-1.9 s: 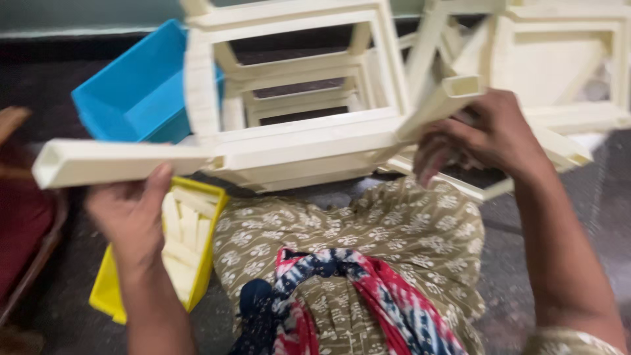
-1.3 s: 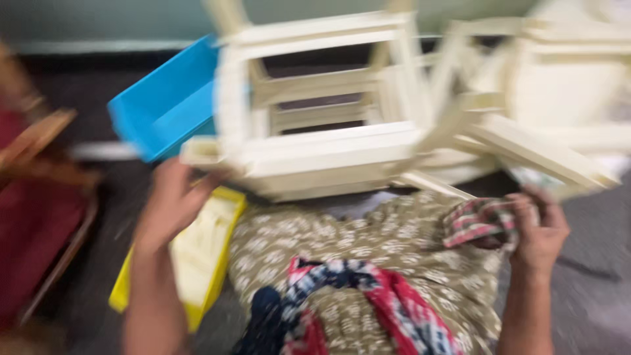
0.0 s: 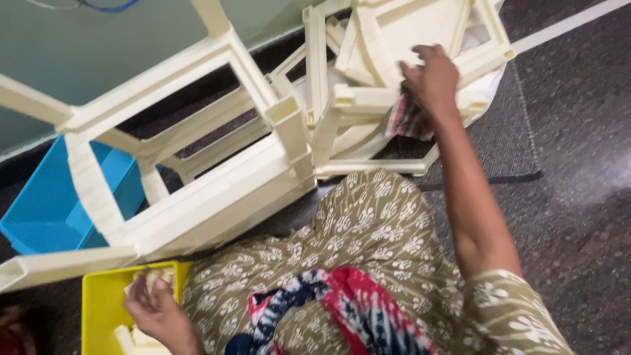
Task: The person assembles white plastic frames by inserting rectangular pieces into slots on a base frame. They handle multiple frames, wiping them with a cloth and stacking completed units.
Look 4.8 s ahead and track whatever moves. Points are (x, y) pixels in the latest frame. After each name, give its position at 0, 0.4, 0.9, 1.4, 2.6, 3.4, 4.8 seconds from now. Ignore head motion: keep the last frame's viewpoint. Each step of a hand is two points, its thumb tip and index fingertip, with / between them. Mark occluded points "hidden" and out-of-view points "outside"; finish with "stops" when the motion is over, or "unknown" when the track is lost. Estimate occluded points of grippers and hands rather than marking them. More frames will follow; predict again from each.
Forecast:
pink checked cloth: (409, 118) (404, 111) (406, 170) (364, 274) (331, 153) (328, 154) hidden
cream rectangular plastic frame: (434, 30) (442, 13) (531, 51) (381, 176) (75, 120) (95, 109) (142, 101)
left hand: (161, 283)/(140, 279) (220, 279)/(207, 269) (330, 252)/(316, 221) (327, 243)/(335, 227) outside outside (29, 166)/(18, 138)
right hand: (400, 67)/(415, 53) (378, 61)/(403, 42) (454, 116)/(493, 66) (358, 258)/(359, 215) (306, 106)/(310, 37) (299, 110)/(301, 48) (244, 24)/outside

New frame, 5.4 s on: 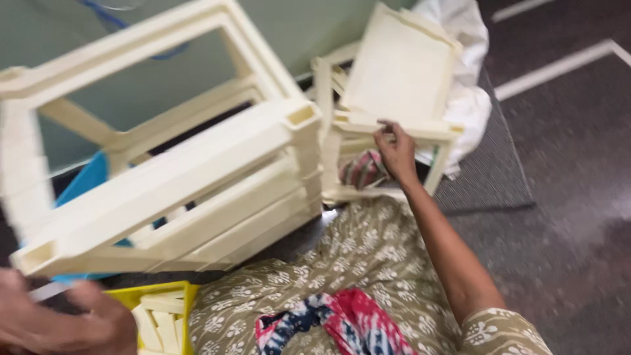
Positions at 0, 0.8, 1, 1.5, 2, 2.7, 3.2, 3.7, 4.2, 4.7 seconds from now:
cream plastic tiered rack: (197, 192) (151, 173) (161, 164) (194, 171) (163, 191) (104, 231) (143, 179) (135, 165) (144, 175) (120, 199)
pink checked cloth: (363, 170) (391, 197) (393, 199) (408, 195) (481, 171) (442, 163) (342, 199) (333, 196) (481, 117) (418, 131)
cream rectangular plastic frame: (153, 133) (73, 108) (68, 125) (128, 115) (87, 131) (24, 149) (6, 156) (33, 141) hidden hidden
left hand: (87, 276)/(25, 268) (21, 200)/(10, 173) (29, 213)/outside (225, 258)/(168, 258) (224, 255)/(202, 260) (156, 298)/(148, 298) (215, 246)/(202, 247) (217, 227)/(203, 234) (186, 214)/(160, 221) (197, 284)/(180, 277)
right hand: (376, 133)/(381, 121) (422, 174)/(411, 167) (418, 173)/(411, 168) (449, 178)/(433, 171) (541, 180)/(520, 165) (497, 147)/(476, 136) (360, 166)/(349, 164) (346, 170)/(339, 165) (485, 129)/(505, 117) (395, 147)/(404, 117)

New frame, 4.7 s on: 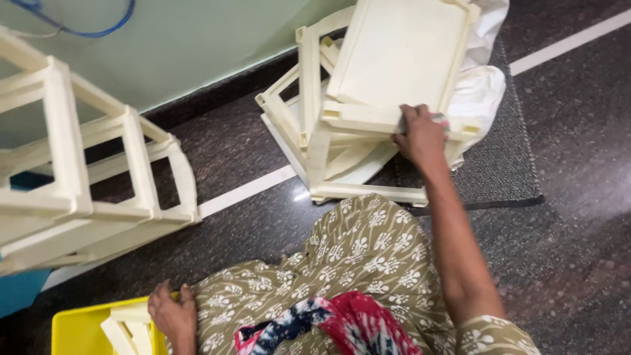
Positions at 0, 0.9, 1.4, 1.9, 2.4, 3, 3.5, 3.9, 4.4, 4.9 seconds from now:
pink checked cloth: (419, 123) (287, 186) (315, 204) (341, 201) (342, 200) (359, 183) (356, 200) (344, 203) (315, 214) (302, 240)
cream rectangular plastic frame: (389, 153) (274, 215) (259, 203) (269, 218) (270, 237) (273, 229) (264, 236) (259, 246) (256, 237) (277, 215)
left hand: (185, 287)/(166, 281) (227, 264)/(220, 259) (229, 247)/(227, 248) (247, 279)/(236, 270) (249, 305)/(252, 295) (261, 290)/(253, 282) (259, 299)/(241, 288) (271, 302)/(255, 290) (271, 300)/(252, 285) (286, 306)/(265, 283)
right hand: (393, 141)/(404, 108) (289, 200)/(272, 162) (305, 181)/(302, 161) (338, 193)/(343, 179) (340, 189)/(344, 177) (360, 154)/(360, 146) (339, 192)/(345, 178) (338, 208)/(339, 187) (313, 238)/(305, 232) (303, 256)/(301, 268)

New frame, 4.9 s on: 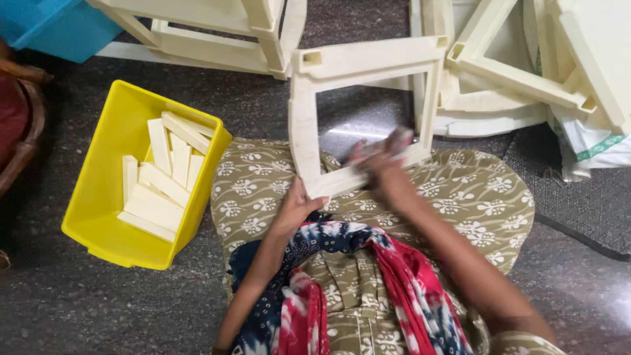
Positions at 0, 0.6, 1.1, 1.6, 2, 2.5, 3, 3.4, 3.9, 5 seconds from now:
pink checked cloth: (380, 151) (319, 92) (339, 129) (407, 88) (405, 109) (381, 136) (373, 124) (367, 149) (374, 228) (339, 198)
cream rectangular plastic frame: (367, 113) (375, 121) (375, 119) (361, 120) (349, 107) (333, 100) (316, 90) (334, 51) (352, 122) (360, 91)
left hand: (326, 200)/(315, 170) (327, 200)/(320, 171) (327, 200)/(320, 170) (320, 201)/(314, 168) (313, 195)/(304, 167) (307, 190)/(294, 155) (300, 183)/(279, 149) (304, 171)/(290, 148) (303, 187)/(316, 166) (286, 111)/(308, 109)
right hand: (373, 166)/(361, 176) (318, 114)/(307, 100) (342, 147)/(333, 136) (416, 75)/(427, 49) (431, 102)/(432, 97) (397, 144)/(398, 147) (376, 149)/(393, 141) (342, 168)/(343, 154) (392, 244)/(381, 240) (343, 213)/(337, 185)

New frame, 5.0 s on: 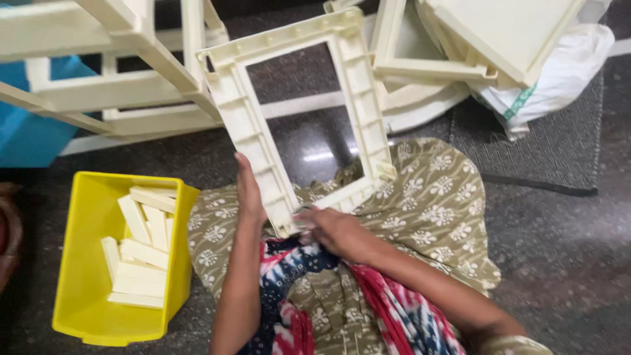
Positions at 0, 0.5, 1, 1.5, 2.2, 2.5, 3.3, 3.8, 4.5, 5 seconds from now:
pink checked cloth: (306, 222) (288, 186) (287, 187) (293, 201) (330, 147) (322, 149) (338, 102) (359, 109) (336, 145) (341, 149)
cream rectangular plastic frame: (299, 120) (321, 108) (314, 98) (308, 108) (324, 126) (324, 130) (280, 135) (302, 136) (280, 139) (291, 140)
left hand: (236, 159)/(260, 149) (270, 191)/(277, 183) (292, 207)/(290, 174) (302, 209)/(288, 187) (298, 211)/(299, 189) (293, 206)/(291, 190) (238, 208)/(255, 196) (256, 199)/(270, 194) (240, 195)/(262, 192) (251, 198)/(270, 194)
right hand: (314, 234)/(300, 210) (277, 191)/(285, 167) (311, 163)/(307, 141) (303, 179)/(294, 168) (315, 149)/(337, 118) (317, 128)/(326, 100) (363, 85)/(360, 62) (373, 91)/(366, 74) (350, 144)/(343, 135) (348, 140)/(350, 134)

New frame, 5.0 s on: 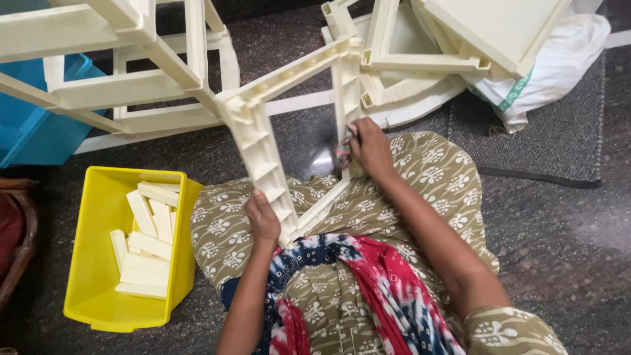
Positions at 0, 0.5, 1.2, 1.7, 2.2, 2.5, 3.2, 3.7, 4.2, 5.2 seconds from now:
pink checked cloth: (346, 146) (340, 152) (339, 155) (348, 141) (332, 158) (324, 129) (326, 109) (333, 118) (334, 133) (344, 137)
cream rectangular plastic frame: (296, 136) (286, 135) (255, 114) (285, 101) (292, 121) (284, 101) (295, 103) (302, 107) stops
left hand: (258, 192)/(276, 189) (251, 187)/(269, 188) (236, 173)/(253, 167) (328, 116)/(297, 107) (254, 144)/(235, 134) (257, 160)/(239, 159) (248, 161)/(231, 160) (150, 206)/(134, 203) (188, 204)/(173, 200) (176, 213)/(156, 213)
right hand: (352, 136)/(355, 131) (338, 162)/(342, 143) (340, 149)/(338, 156) (353, 141)/(347, 141) (336, 176)/(334, 165) (326, 147)/(329, 127) (332, 122)/(336, 117) (340, 122)/(338, 112) (339, 132)/(343, 120) (349, 140)/(347, 130)

